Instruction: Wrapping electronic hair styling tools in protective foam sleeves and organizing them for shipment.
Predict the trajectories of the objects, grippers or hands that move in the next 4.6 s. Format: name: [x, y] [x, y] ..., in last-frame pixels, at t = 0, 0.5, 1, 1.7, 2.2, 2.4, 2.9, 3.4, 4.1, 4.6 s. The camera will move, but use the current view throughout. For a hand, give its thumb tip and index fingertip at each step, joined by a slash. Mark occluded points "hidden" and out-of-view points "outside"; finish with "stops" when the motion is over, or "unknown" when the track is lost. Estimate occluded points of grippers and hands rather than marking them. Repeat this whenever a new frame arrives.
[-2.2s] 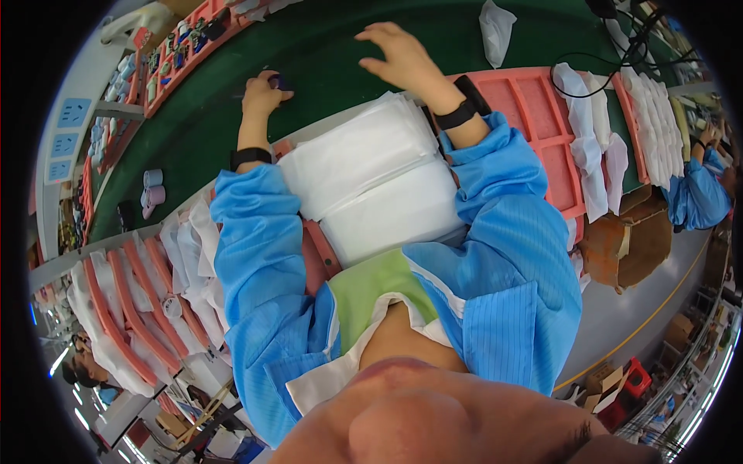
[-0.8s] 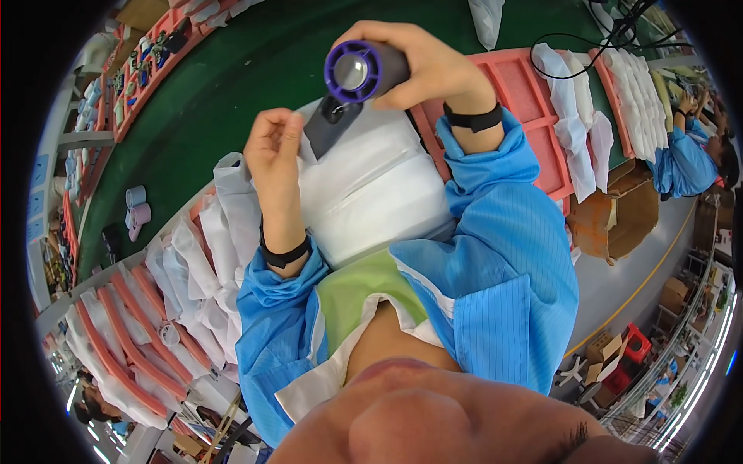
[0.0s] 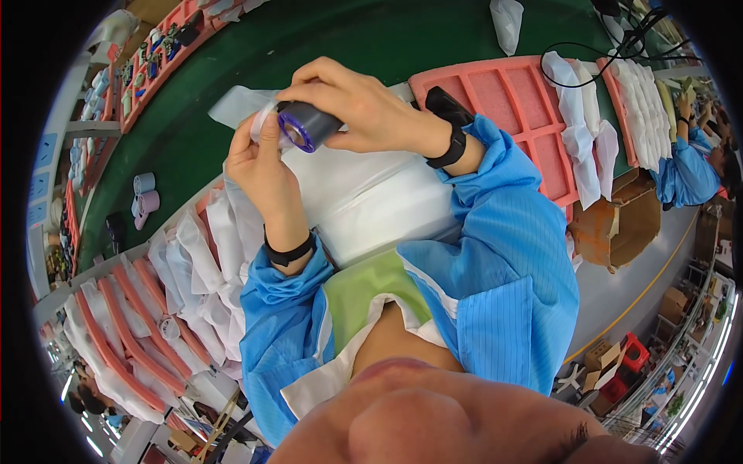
dark grey handheld device with purple ring: [306, 124] [321, 109] [337, 82] [262, 119] [250, 115] [338, 17] outside [458, 26] stops
lilac handheld device: [145, 205] [145, 205] [145, 205] [145, 205] [145, 205] [145, 205] [169, 186] [340, 77] [361, 58] [445, 44]
white foam sleeve: [246, 110] [291, 92] [318, 82] [270, 103] [253, 113] [338, 17] outside [458, 26] stops
left hand: [269, 116]/[262, 110] [310, 124]/[304, 115] [331, 128]/[306, 97] [285, 122]/[241, 111] [228, 110]/[215, 112] [181, 97]/[169, 93] [176, 170]/[159, 163] [344, 93]/[324, 63] [378, 136]/[363, 131] [339, 118]/[335, 121]
right hand: [324, 129]/[288, 96] [315, 129]/[292, 71] [318, 110]/[314, 47] [323, 114]/[314, 87] [332, 117]/[321, 92] [376, 43]/[371, 18] [399, 33]/[397, 16] [326, 96]/[324, 51] [332, 78]/[329, 37] [445, 64]/[426, 3]

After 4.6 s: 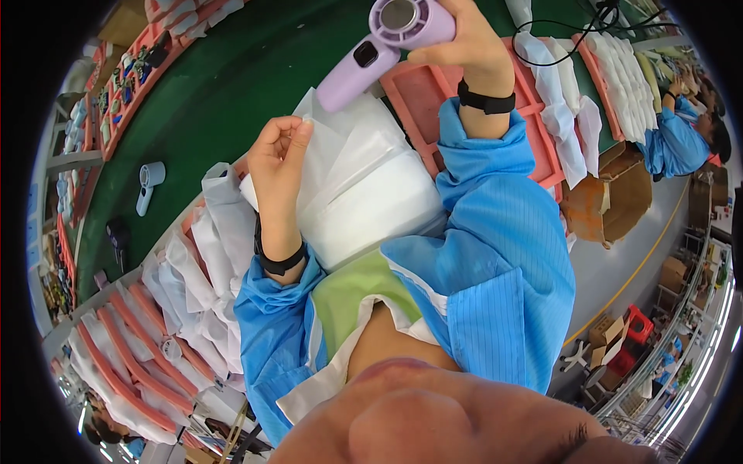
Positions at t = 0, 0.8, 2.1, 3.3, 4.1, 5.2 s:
lilac handheld device: [395, 35] [283, 122] [252, 140] [464, 25] [516, 74] [516, 74]
light blue handheld device: [150, 181] [150, 181] [150, 181] [150, 181] [224, 111] [307, 70]
white foam sleeve: [325, 133] [246, 127] [255, 128] [464, 24] [516, 74] [516, 74]
left hand: [307, 122]/[304, 126] [221, 152]/[225, 132] [257, 151]/[211, 132] [160, 147]/[144, 151] [227, 109]/[207, 96] [321, 124]/[313, 126]
right hand: [403, 55]/outside [297, 129]/[254, 107] [290, 158]/[259, 131] [474, 52]/[488, 40] [297, 88]/[282, 50] [314, 88]/[304, 49]

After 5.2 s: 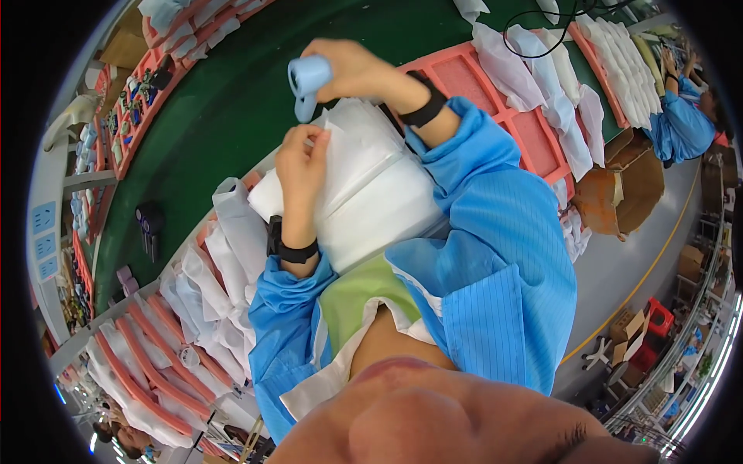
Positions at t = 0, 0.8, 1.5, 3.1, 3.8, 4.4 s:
light blue handheld device: [308, 81] [317, 95] [285, 115] [257, 119] [523, 94] hidden
dark grey handheld device with purple ring: [150, 225] [150, 225] [150, 225] [150, 225] [150, 225] [170, 181]
white foam sleeve: [339, 137] [286, 128] [280, 116] [260, 115] [523, 94] hidden
left hand: [327, 133]/[319, 136] [261, 136]/[266, 132] [297, 144]/[289, 132] [266, 159]/[256, 161] [232, 122]/[220, 119] [187, 171]/[162, 175]
right hand: [317, 98]/[304, 62] [332, 116]/[301, 80] [295, 134]/[268, 92] [306, 138]/[301, 103] [526, 133]/[544, 110] [393, 47]/[375, 17]

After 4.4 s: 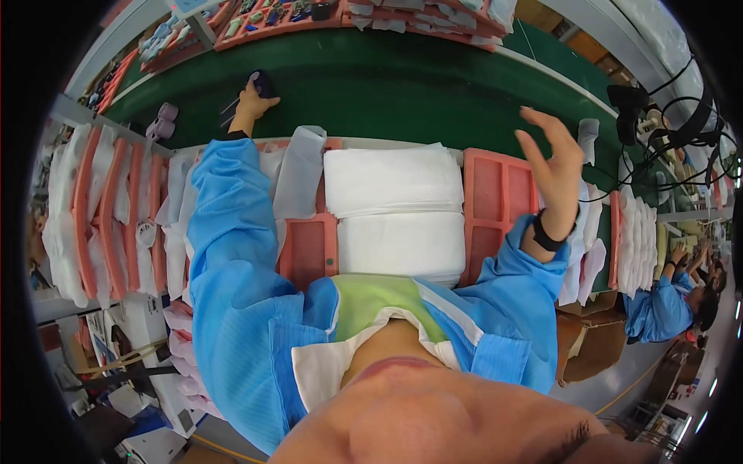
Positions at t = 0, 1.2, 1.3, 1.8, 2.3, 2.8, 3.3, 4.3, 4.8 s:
dark grey handheld device with purple ring: [258, 88] [529, 125] [539, 130] [453, 129] [470, 127] [460, 117] [477, 100] [462, 101] [571, 138]
dark grey handheld device with purple ring: hidden [383, 72] [383, 72] [383, 72] [383, 72] [383, 72] [383, 72] [383, 72] [329, 76]
white foam sleeve: hidden [473, 167] [482, 159] [543, 107] [519, 114] [538, 107] [533, 102] [466, 102] [571, 138]
left hand: [273, 95]/[252, 79] [421, 164]/[414, 158] [415, 154]/[410, 150] [378, 107]/[377, 104] [411, 147]/[421, 131] [398, 132]/[389, 94] [374, 115]/[356, 89] [338, 85]/[331, 76] [321, 86]/[294, 68]
right hand: [522, 137]/[527, 112] [496, 139]/[508, 107] [504, 144]/[513, 110] [421, 151]/[418, 109] [414, 144]/[428, 97] [405, 156]/[421, 113] [414, 141]/[425, 120] [423, 133]/[433, 110] [460, 111]/[466, 96]

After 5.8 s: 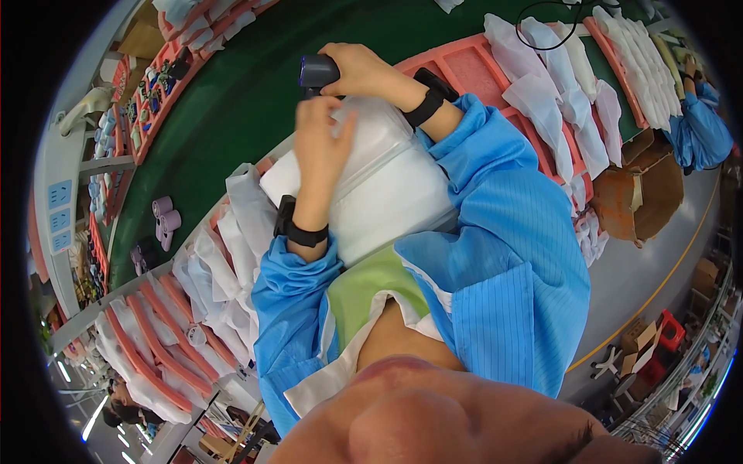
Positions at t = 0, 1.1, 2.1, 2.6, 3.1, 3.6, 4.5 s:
dark grey handheld device with purple ring: [318, 73] [326, 63] [280, 89] [171, 163] [200, 153] [216, 161] [341, 22]
lilac handheld device: [168, 224] [168, 224] [168, 224] [168, 224] [168, 224] [168, 224] [211, 174]
white foam sleeve: hidden [290, 115] [248, 93] [182, 143] [187, 145] [209, 164] [341, 22]
left hand: [355, 115]/[338, 104] [301, 114]/[304, 115] [322, 132]/[307, 113] [280, 158]/[241, 130] [272, 148]/[249, 141] [217, 149]/[211, 151] [215, 166]/[194, 162]
right hand: [325, 90]/[318, 56] [359, 85]/[334, 43] [317, 109]/[294, 62] [312, 156]/[278, 111] [325, 107]/[308, 88] [325, 134]/[314, 107] [352, 37]/[354, 8]

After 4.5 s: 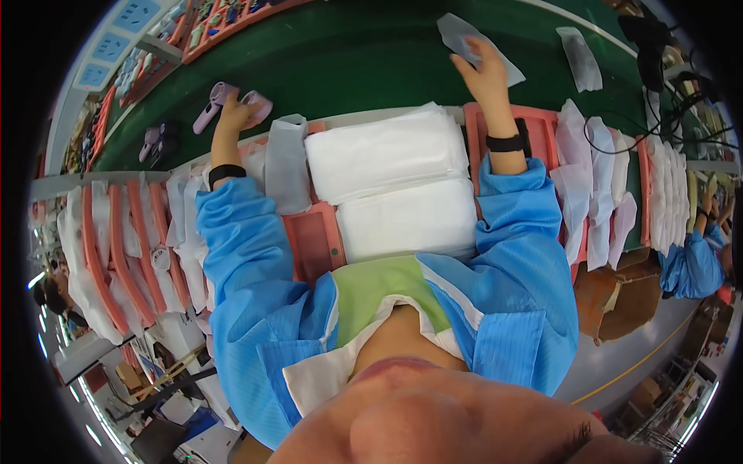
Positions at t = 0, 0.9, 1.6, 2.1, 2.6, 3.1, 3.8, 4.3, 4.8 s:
dark grey handheld device with purple ring: [474, 46] [525, 66] stops
lilac handheld device: [254, 109] [426, 76] [436, 98] [422, 106] [398, 105] [368, 112] [373, 103] [374, 128] [443, 60]
white foam sleeve: [474, 46] [525, 66] stops
white foam sleeve: hidden hidden [363, 106] [346, 111] [377, 96] [356, 98] [371, 101] [367, 131] [429, 59]
left hand: [258, 104]/[239, 90] [422, 140]/[413, 132] [351, 93]/[356, 95] [341, 95]/[340, 93] [393, 126]/[391, 116] [365, 123]/[356, 85] [385, 122]/[370, 112] [315, 92]/[311, 94] [316, 59]/[303, 48]
right hand: [452, 58]/[467, 36] [411, 92]/[420, 62] [421, 129]/[412, 81] [405, 130]/[402, 82] [383, 128]/[382, 78] [388, 147]/[384, 82] [389, 128]/[390, 96] [397, 169]/[385, 136] [441, 106]/[443, 74]

